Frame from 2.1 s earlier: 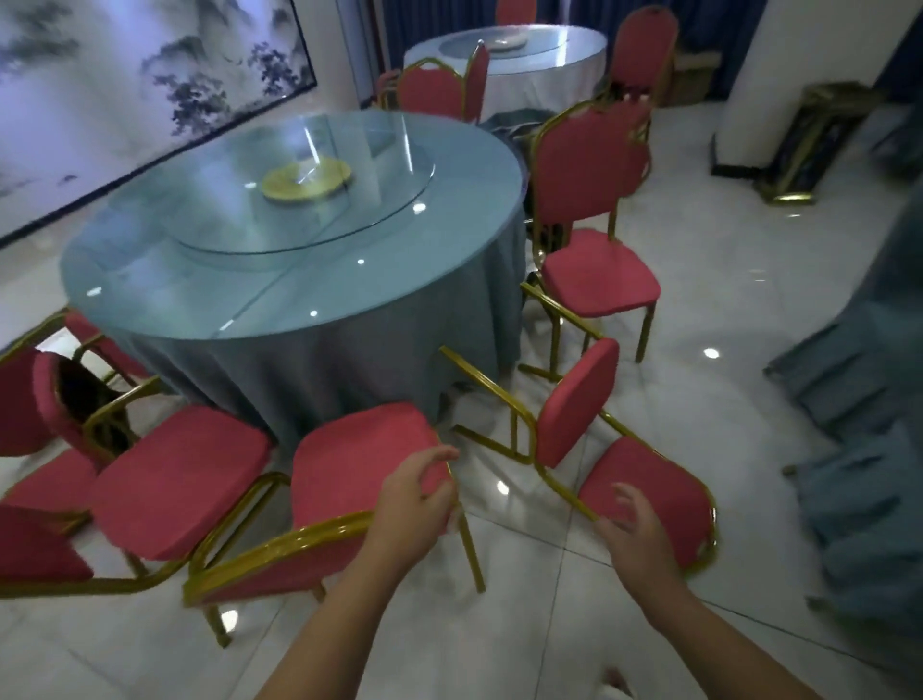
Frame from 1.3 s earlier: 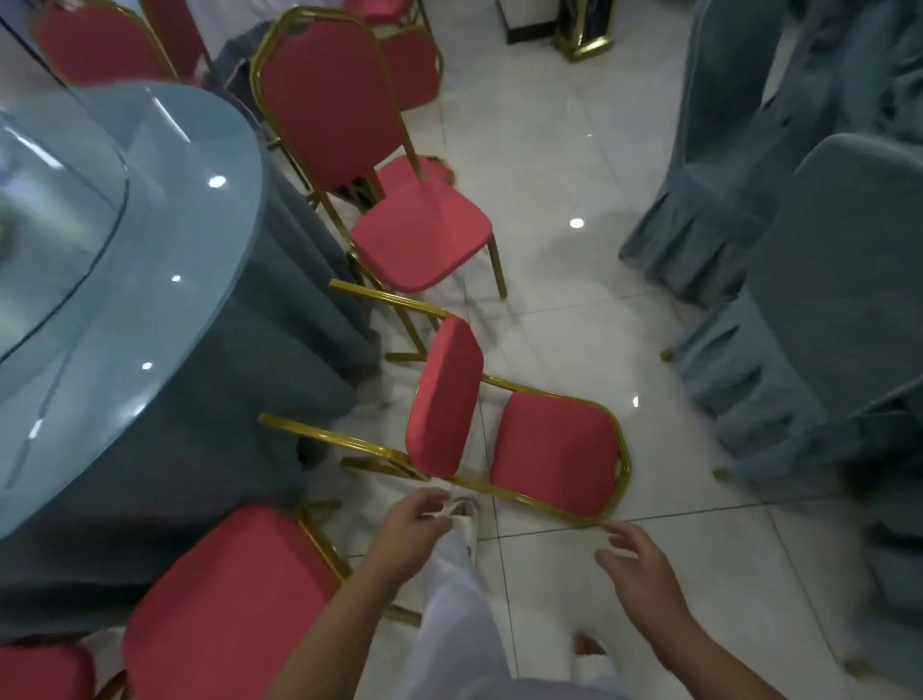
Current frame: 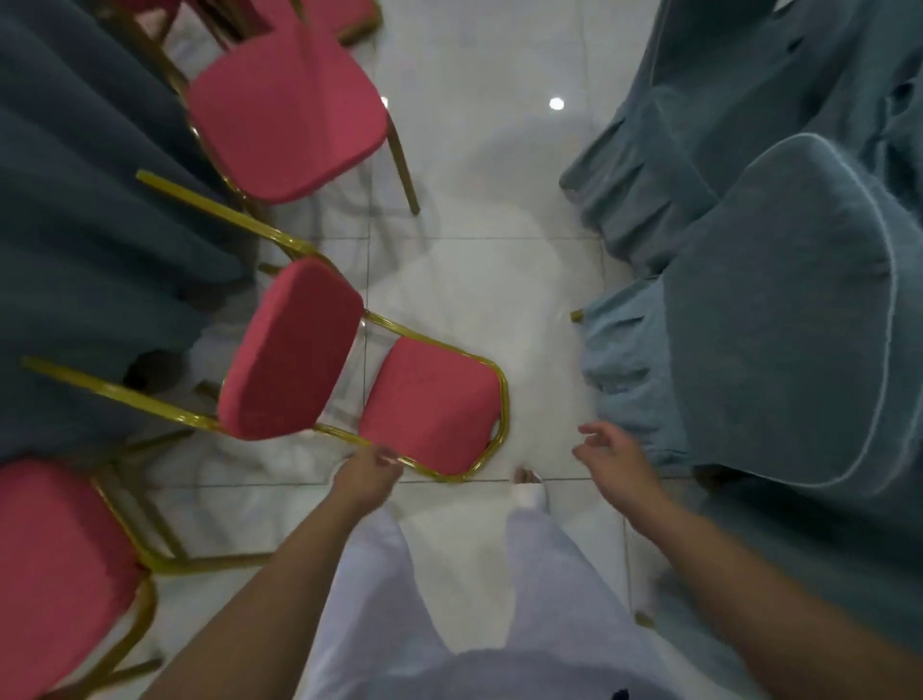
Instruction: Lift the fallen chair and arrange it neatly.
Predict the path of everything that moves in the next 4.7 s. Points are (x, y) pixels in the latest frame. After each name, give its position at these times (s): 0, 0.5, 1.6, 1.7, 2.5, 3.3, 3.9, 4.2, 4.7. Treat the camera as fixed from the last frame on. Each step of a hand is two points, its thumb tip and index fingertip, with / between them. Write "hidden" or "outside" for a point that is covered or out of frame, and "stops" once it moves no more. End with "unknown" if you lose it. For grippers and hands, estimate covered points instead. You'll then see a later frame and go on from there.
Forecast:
red chair with gold frame: (353, 375) (353, 375) (403, 411) (401, 408) (240, 448) (173, 399) (212, 413) stops
left hand: (398, 472)/(398, 461) (442, 489)/(442, 493) (436, 500)/(451, 507) (442, 523)/(455, 530) (223, 583)/(258, 582) (190, 569)/(198, 514) (311, 188)/(269, 164) (344, 42)/(330, 40) outside
right hand: (573, 449)/(576, 434) (500, 427)/(516, 414) (509, 379)/(515, 380) (519, 380)/(525, 380) (354, 370)/(355, 360) (217, 379)/(220, 372) (441, 137)/(436, 153) outside outside

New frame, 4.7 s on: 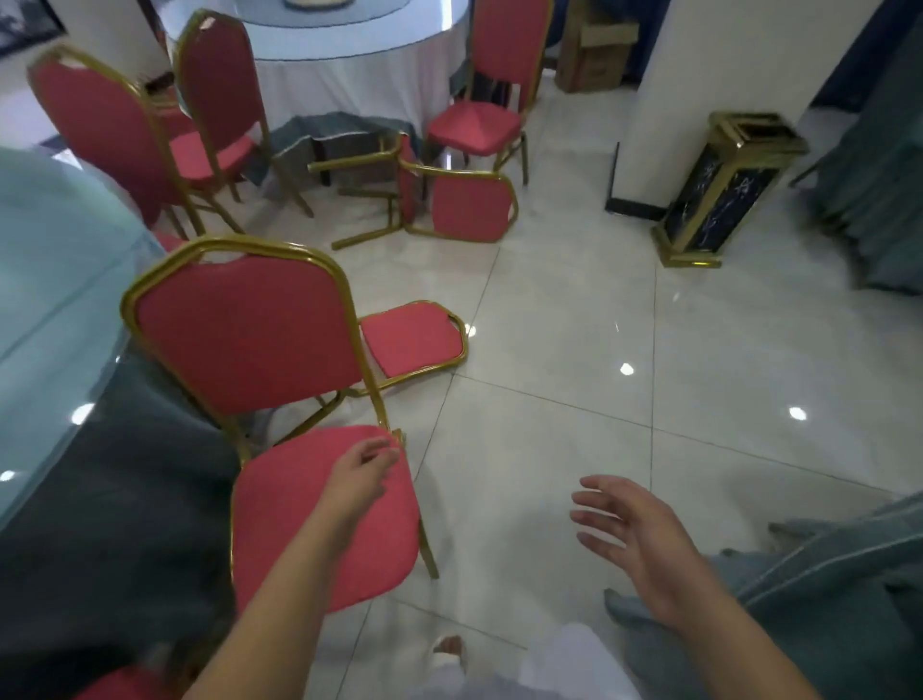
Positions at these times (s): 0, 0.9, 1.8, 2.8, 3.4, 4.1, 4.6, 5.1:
red chair with gold frame: (296, 433) (309, 422) (344, 482) (411, 488) (335, 511) (315, 521) (271, 532) (271, 532)
left hand: (394, 451)/(394, 442) (321, 221)/(262, 269) (408, 274)/(352, 281) (571, 470)/(539, 436) (432, 562)/(417, 524) (396, 534)/(358, 511) (417, 500)/(337, 505) (479, 305)/(448, 280)
right hand: (599, 487)/(580, 489) (492, 172)/(485, 181) (411, 184)/(410, 189) (520, 304)/(511, 303) (439, 355)/(434, 381) (403, 357)/(372, 373) (439, 373)/(407, 337) (568, 283)/(560, 274)

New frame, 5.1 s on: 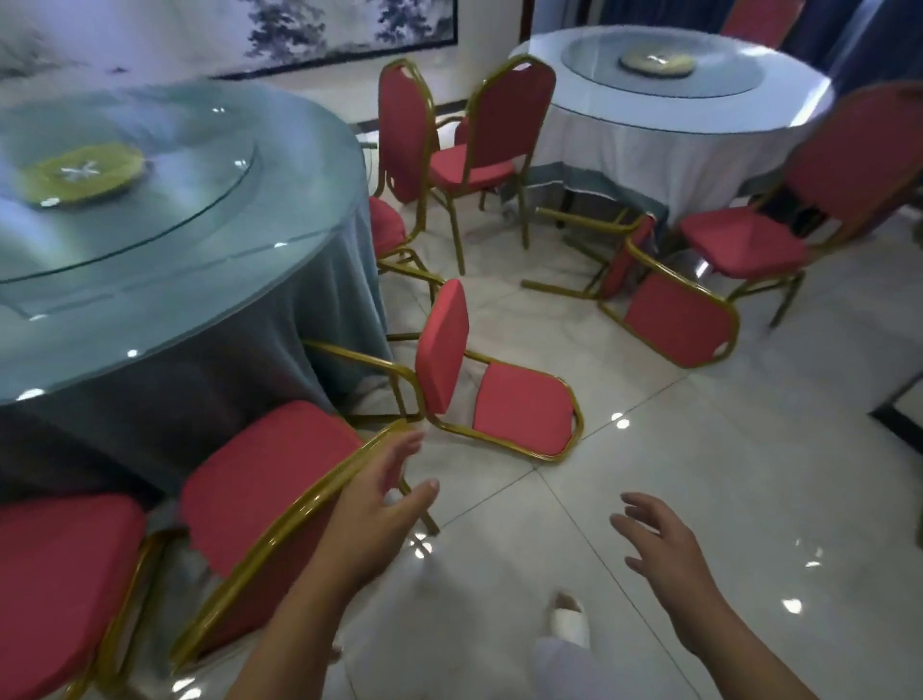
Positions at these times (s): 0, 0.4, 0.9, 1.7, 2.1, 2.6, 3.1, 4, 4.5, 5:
red chair with gold frame: (476, 382) (476, 382) (476, 382) (476, 382) (476, 382) (469, 363) (552, 373) (667, 366) (629, 337) (557, 312)
left hand: (436, 482)/(427, 430) (563, 396)/(558, 368) (540, 347)/(534, 334) (434, 298)/(437, 295) (441, 293)/(432, 300) (463, 294)/(453, 302) (560, 315)/(543, 319) (676, 319)/(663, 321) (578, 296)/(589, 303) (509, 309)/(498, 298)
right hand: (612, 520)/(614, 500) (703, 448)/(697, 441) (660, 375)/(655, 370) (522, 295)/(526, 293) (474, 319)/(487, 315) (422, 330)/(445, 333) (520, 355)/(542, 359) (647, 363)/(673, 346) (543, 333)/(571, 305) (514, 323)/(530, 308)

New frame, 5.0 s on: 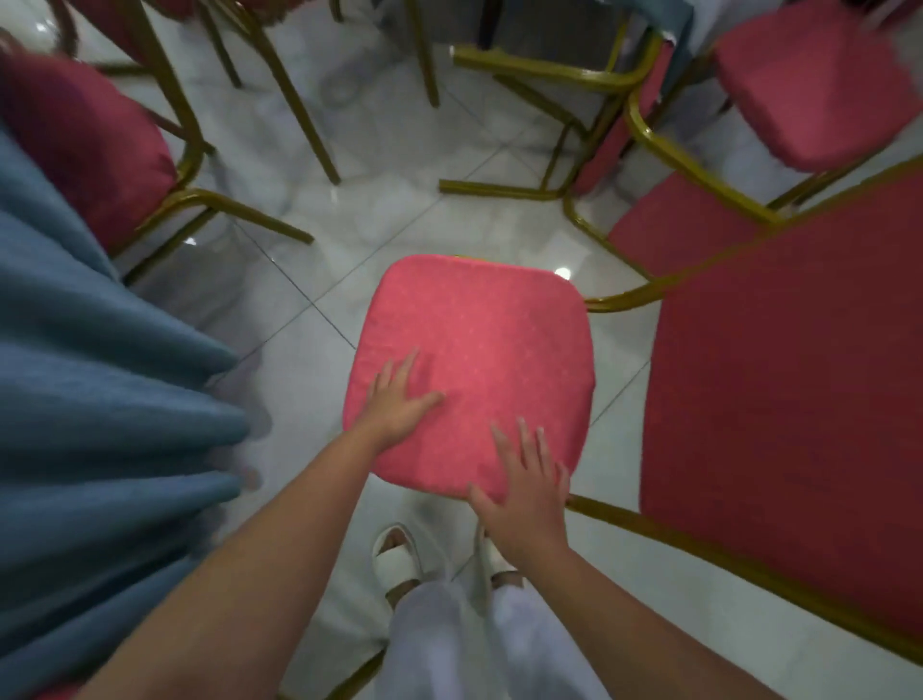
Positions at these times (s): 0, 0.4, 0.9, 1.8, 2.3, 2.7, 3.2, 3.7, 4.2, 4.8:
red chair with gold frame: (548, 390) (534, 392) (534, 392) (534, 392) (531, 371) (492, 363) (346, 424) (250, 439) (255, 439) (268, 420)
left hand: (444, 395)/(414, 350) (428, 500)/(396, 419) (686, 479)/(611, 352) outside outside (900, 545)/(850, 490) (645, 665)/(644, 629) (410, 650)/(392, 619) outside/(353, 594) (112, 183)/(35, 159)
right hand: (467, 480)/(495, 417) (486, 525)/(500, 390) (912, 358)/(852, 209) outside outside (864, 229)/(806, 222) (594, 240)/(561, 273) (384, 244)/(360, 255) (364, 208)/(350, 246) outside

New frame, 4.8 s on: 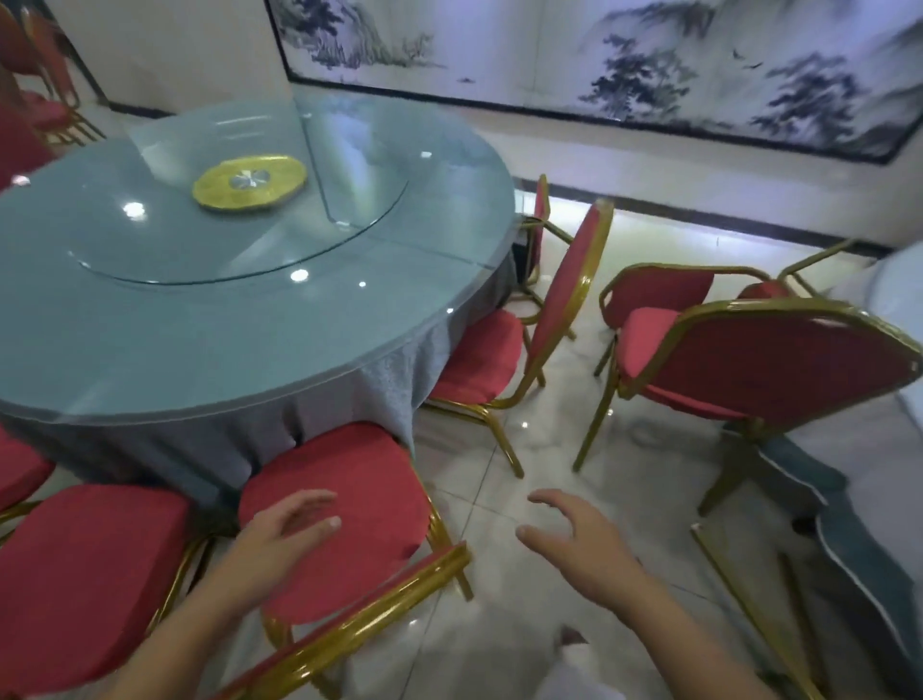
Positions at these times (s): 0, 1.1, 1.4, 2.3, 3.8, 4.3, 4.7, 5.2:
red chair with gold frame: (728, 368) (728, 368) (710, 347) (810, 391) hidden hidden (660, 114) (660, 114)
left hand: (342, 529)/(344, 504) (712, 318)/(710, 289) (706, 331)/(722, 322) (763, 336)/(790, 334) (538, 169)/(533, 164) (586, 118)/(585, 110) (588, 110)/(585, 105) (592, 109)/(590, 106)
right hand: (518, 525)/(525, 491) (809, 265)/(820, 247) (839, 327)/(823, 319) (900, 384)/(898, 385) (543, 140)/(537, 140) (595, 96)/(592, 94) (632, 85)/(628, 84) (641, 83)/(637, 78)

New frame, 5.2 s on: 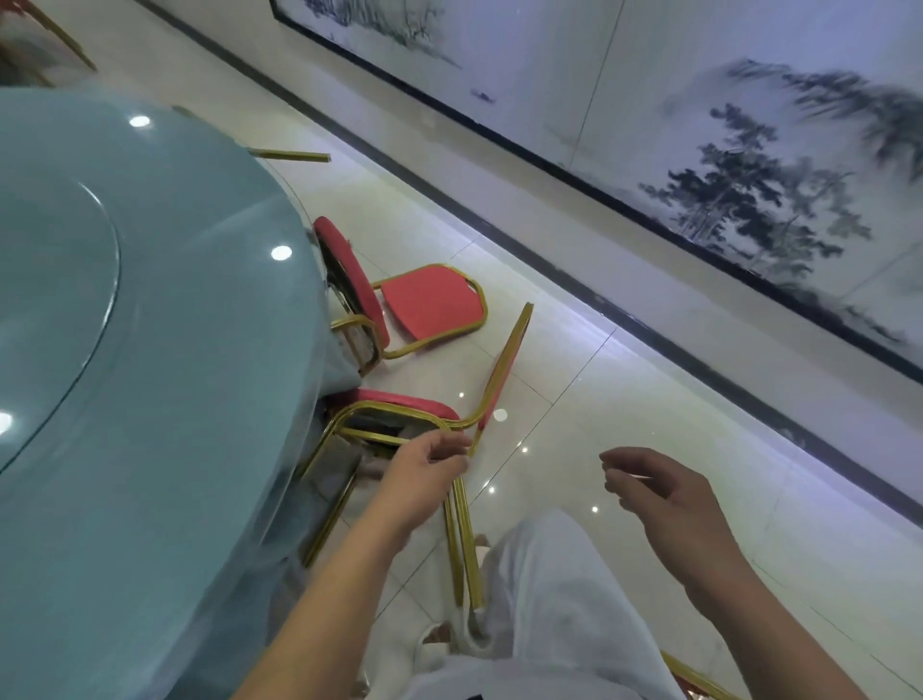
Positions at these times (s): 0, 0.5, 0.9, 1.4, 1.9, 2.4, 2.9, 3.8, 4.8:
red chair with gold frame: (433, 419) (433, 419) (433, 419) (435, 415) (409, 461) (419, 458) (421, 432) (368, 643) (368, 643)
left hand: (466, 457)/(472, 437) (532, 353)/(535, 341) (580, 263)/(577, 262) (567, 264)/(564, 261) (542, 307)/(528, 308) (544, 293)/(546, 293) (587, 252)/(575, 216) (571, 335)/(549, 327) (532, 160)/(526, 160)
right hand: (610, 472)/(599, 458) (605, 327)/(597, 318) (677, 253)/(671, 250) (640, 243)/(634, 241) (599, 289)/(594, 292) (611, 255)/(605, 258) (572, 222)/(539, 209) (569, 262)/(565, 269) (543, 125)/(538, 125)

